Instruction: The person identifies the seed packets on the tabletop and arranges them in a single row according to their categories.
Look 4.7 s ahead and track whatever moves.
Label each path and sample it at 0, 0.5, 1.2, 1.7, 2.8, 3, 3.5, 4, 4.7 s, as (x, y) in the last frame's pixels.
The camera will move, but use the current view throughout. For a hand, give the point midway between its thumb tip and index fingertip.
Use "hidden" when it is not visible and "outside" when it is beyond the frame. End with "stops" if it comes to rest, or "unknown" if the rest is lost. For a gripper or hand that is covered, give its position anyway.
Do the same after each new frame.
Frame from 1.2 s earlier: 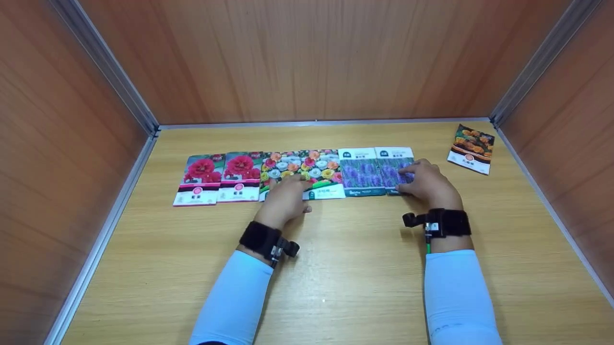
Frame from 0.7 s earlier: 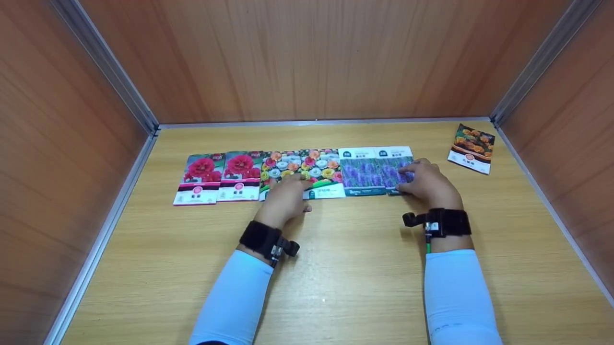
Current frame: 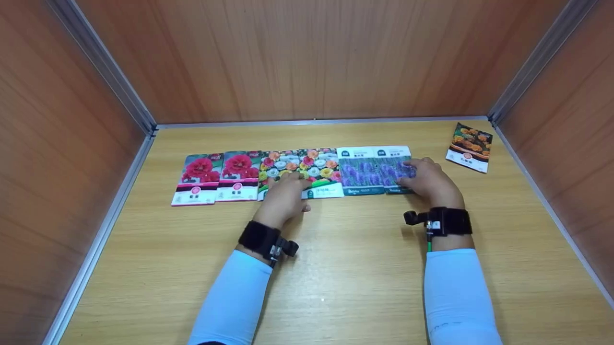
orange marigold seed packet: (469, 148) (469, 148) (470, 147) (447, 161) (433, 166) stops
right hand: (397, 172) (405, 168) (439, 161) (437, 175) (426, 174) (424, 174) (423, 171) (416, 168) (415, 168)

